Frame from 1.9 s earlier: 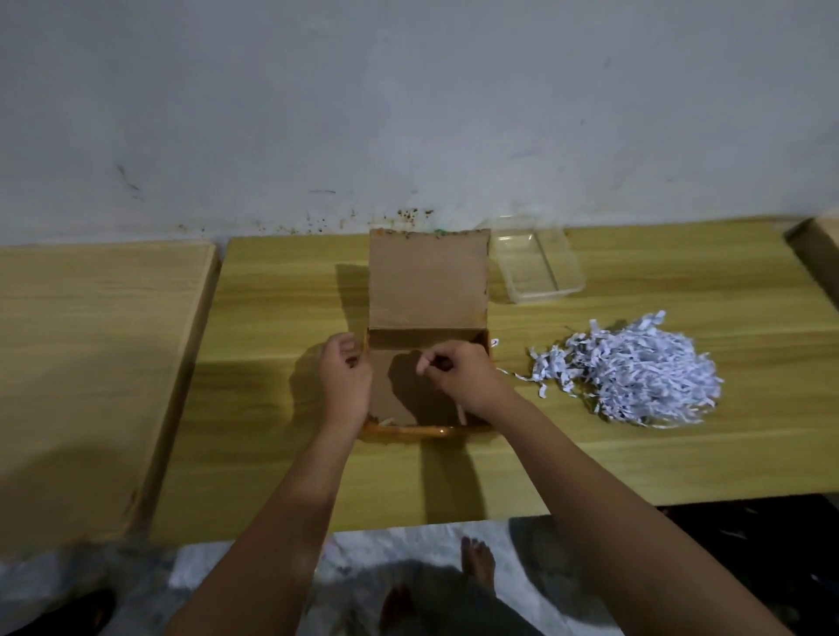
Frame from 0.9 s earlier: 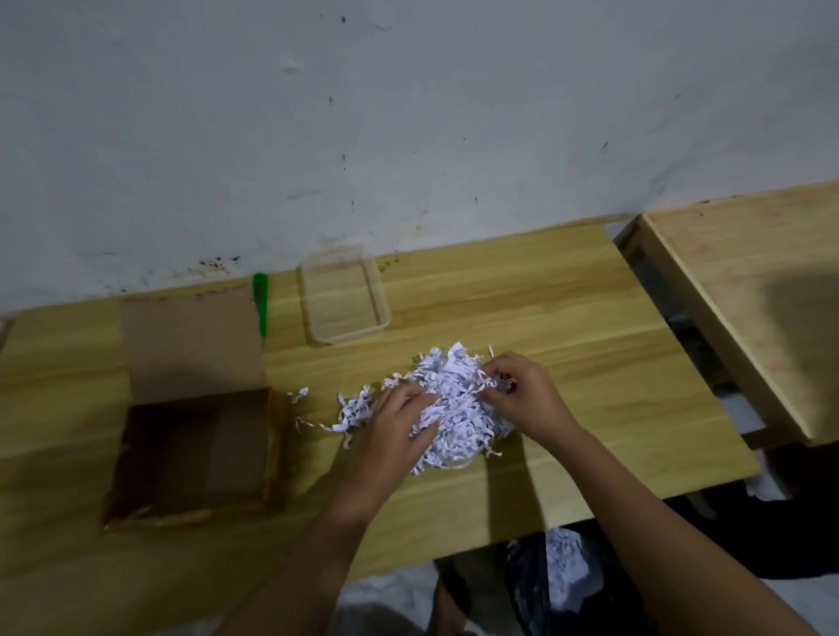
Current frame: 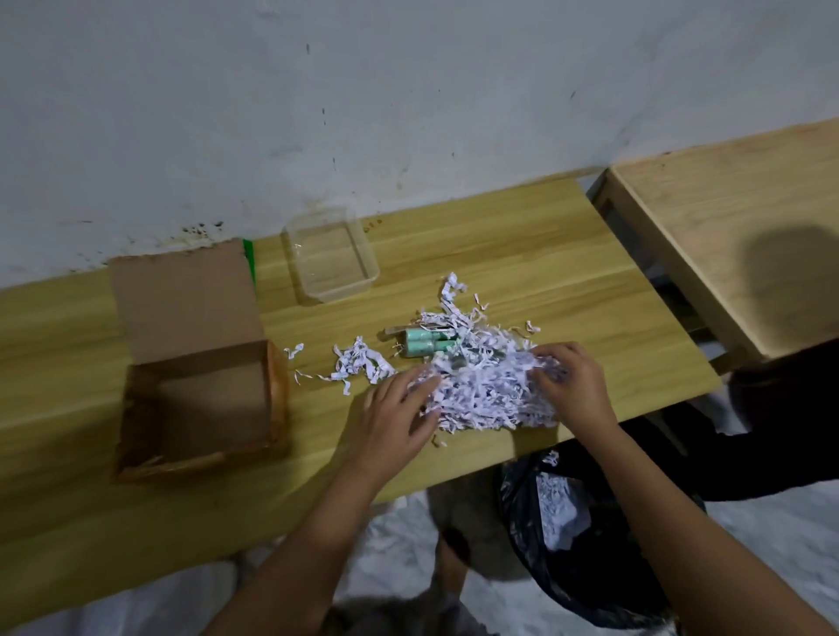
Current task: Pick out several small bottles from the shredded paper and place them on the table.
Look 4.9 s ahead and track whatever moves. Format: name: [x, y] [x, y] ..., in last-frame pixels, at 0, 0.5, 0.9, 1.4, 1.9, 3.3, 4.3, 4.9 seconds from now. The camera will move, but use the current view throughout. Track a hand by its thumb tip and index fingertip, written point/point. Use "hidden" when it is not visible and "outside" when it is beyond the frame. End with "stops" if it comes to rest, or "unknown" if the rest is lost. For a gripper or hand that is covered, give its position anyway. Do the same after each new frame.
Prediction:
pile of white shredded paper: [485, 383] [493, 377] [548, 349] [568, 345] stops
bundle of small green bottles: hidden [459, 370] [459, 370] [465, 365] [477, 331] [385, 214] [396, 239] [396, 239]
bundle of small green bottles: [422, 341] [422, 341] [422, 341] [428, 339] [401, 335] stops
left hand: [435, 409]/[438, 378] [431, 414]/[431, 375] [409, 384]/[412, 364] [416, 330]/[420, 318] [387, 336]/[381, 325] [362, 358]/[355, 340] stops
right hand: [531, 369]/[529, 354] [488, 402]/[494, 367] [538, 344]/[534, 313] [465, 372]/[459, 353] [476, 343]/[481, 318] [381, 219]/[398, 227] [450, 300]/[458, 302] [404, 286]/[397, 272]

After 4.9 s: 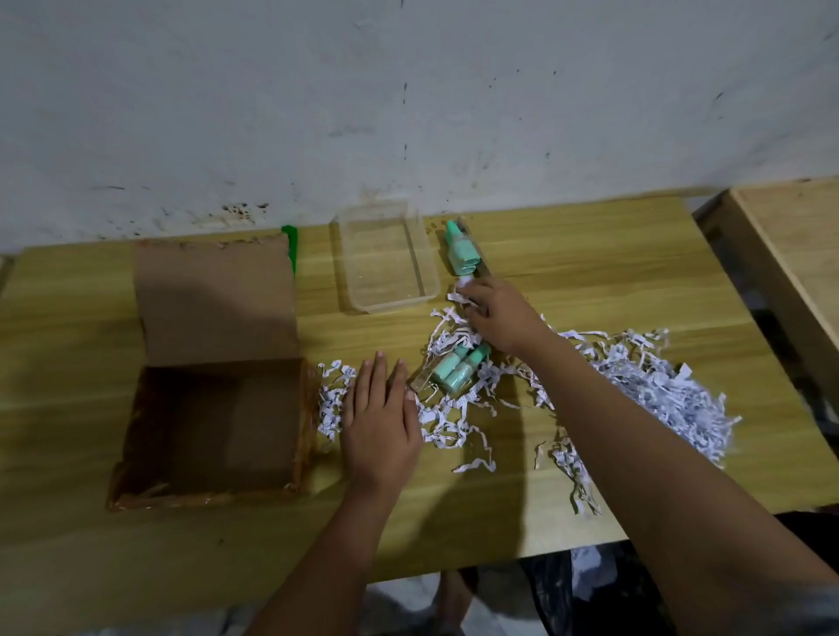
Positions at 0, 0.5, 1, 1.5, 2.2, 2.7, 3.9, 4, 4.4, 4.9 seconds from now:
bundle of small green bottles: [454, 370] [451, 372] [459, 371] [498, 345] [506, 344] [490, 384] [494, 368] [494, 370] [554, 302] [521, 242]
left hand: [405, 393]/[399, 365] [406, 394]/[399, 365] [406, 394]/[400, 363] [408, 396]/[401, 365] [406, 396]/[401, 364] [408, 396]/[401, 364] [415, 381]/[408, 349] [436, 381]/[432, 339] [452, 394]/[445, 355] [451, 390]/[439, 353]
right hand: [465, 307]/[459, 287] [465, 383]/[466, 363] [455, 381]/[465, 348] [492, 360]/[500, 331] [507, 366]/[517, 334] [509, 410]/[494, 368] [506, 396]/[489, 348] [506, 397]/[488, 349] [554, 330]/[554, 278] [513, 253]/[533, 232]

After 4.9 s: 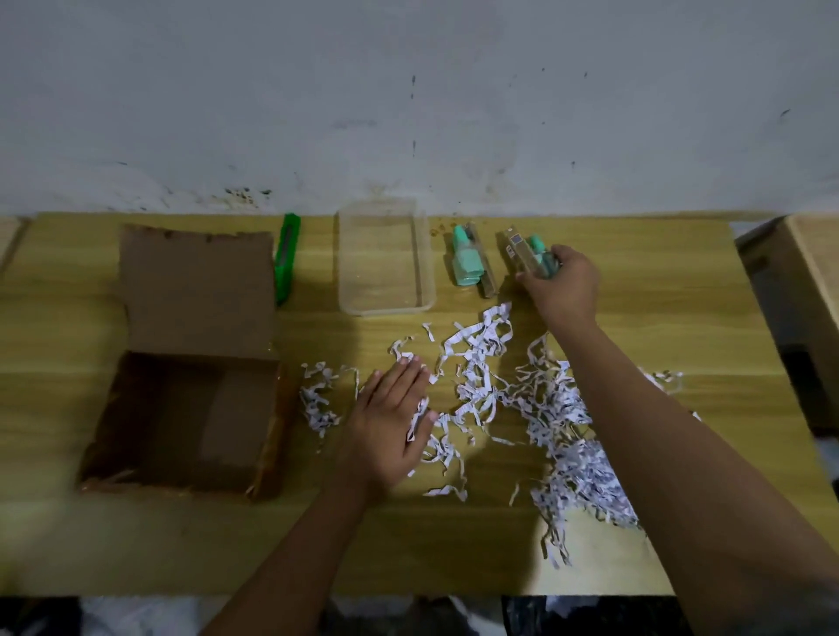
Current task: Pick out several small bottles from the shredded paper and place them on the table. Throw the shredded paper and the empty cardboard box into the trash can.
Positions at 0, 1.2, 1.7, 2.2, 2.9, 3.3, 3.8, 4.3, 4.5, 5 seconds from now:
pile of white shredded paper: [579, 452] [567, 433] [701, 533] outside [564, 590] stops
small clump of white paper shreds: hidden [413, 412] [413, 412] [413, 412] [413, 412] [413, 412] [432, 418] [431, 423] [429, 429] [434, 415]
left hand: [432, 410]/[427, 367] [555, 437]/[555, 415] [744, 562]/[749, 545] outside outside [530, 493]/[520, 457] [366, 393]/[338, 367] [396, 393]/[406, 369] [390, 404]/[402, 385] [369, 366]/[341, 341]
right hand: [521, 269]/[547, 247] [583, 468]/[609, 444] [809, 616]/outside outside outside [686, 547]/[744, 493] [521, 452]/[562, 400] [434, 360]/[423, 328] [440, 385]/[417, 372] [451, 505]/[508, 394]

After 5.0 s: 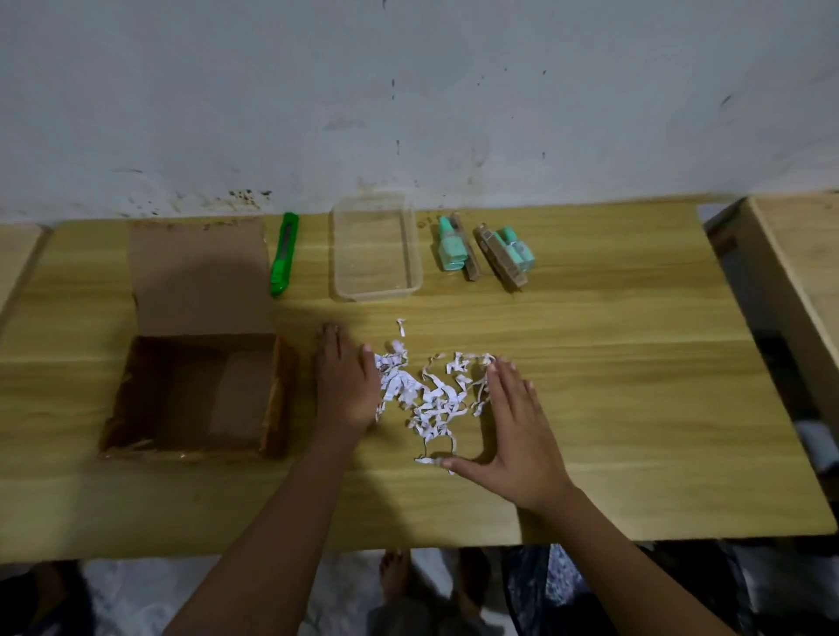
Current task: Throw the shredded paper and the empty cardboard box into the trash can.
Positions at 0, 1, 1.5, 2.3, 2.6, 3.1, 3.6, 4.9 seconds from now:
small clump of white paper shreds: [426, 391] [387, 394] [487, 432] [629, 574] hidden hidden hidden hidden
left hand: [363, 345]/[338, 325] [336, 423]/[343, 385] [371, 409]/[373, 381] [379, 407]/[373, 373] [375, 413]/[372, 377] [344, 457]/[346, 425] [333, 458]/[337, 421] [462, 448]/[456, 414]
right hand: [440, 460]/[490, 363] [370, 409]/[365, 369] [506, 453]/[495, 438] [641, 575]/[691, 575] [697, 579]/[752, 576] [530, 489]/[571, 455] [382, 462]/[371, 429] [622, 474]/[622, 443]

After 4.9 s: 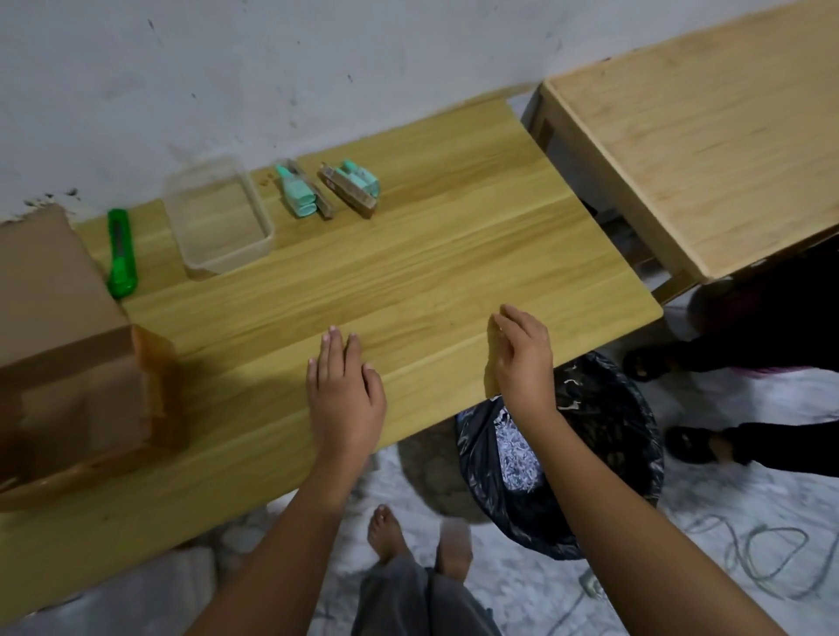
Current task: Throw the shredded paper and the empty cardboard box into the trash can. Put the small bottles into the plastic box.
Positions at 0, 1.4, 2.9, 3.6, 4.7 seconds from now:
brown cardboard box: [72, 361] [72, 361] [681, 444] [620, 483] hidden
left hand: [363, 366]/[353, 342] [426, 349]/[410, 313] [596, 455]/[594, 402] [602, 455]/[585, 432] [163, 212]/[158, 207]
right hand: [503, 335]/[498, 310] [633, 343]/[634, 330] [791, 542]/[794, 510] [685, 511]/[691, 489] [369, 201]/[382, 180]

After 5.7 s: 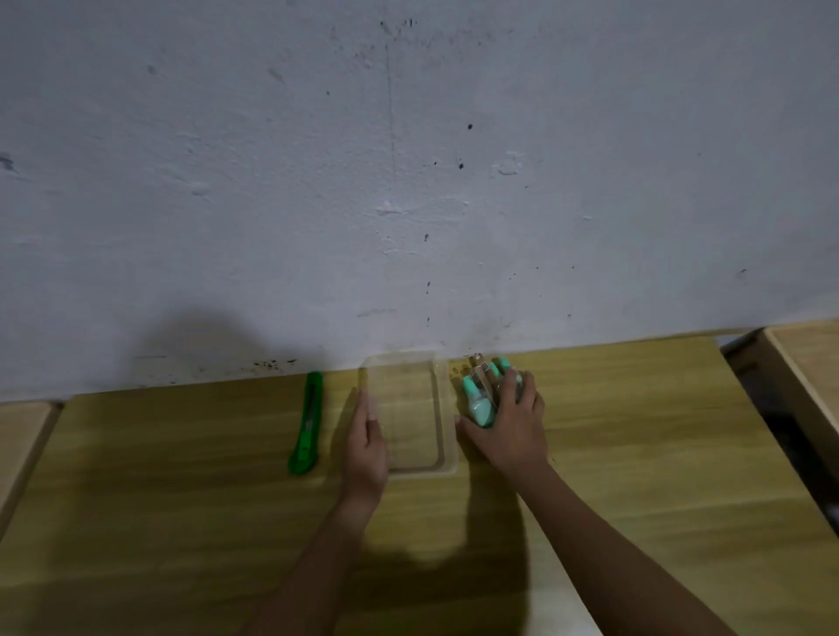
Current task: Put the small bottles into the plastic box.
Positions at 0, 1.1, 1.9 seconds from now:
bundle of small green bottles: [478, 399] [402, 418] [400, 398]
bundle of small green bottles: [505, 379] [416, 386] [415, 380]
right hand: [458, 412]/[513, 366] [395, 434]/[409, 369] [398, 400]/[424, 368]

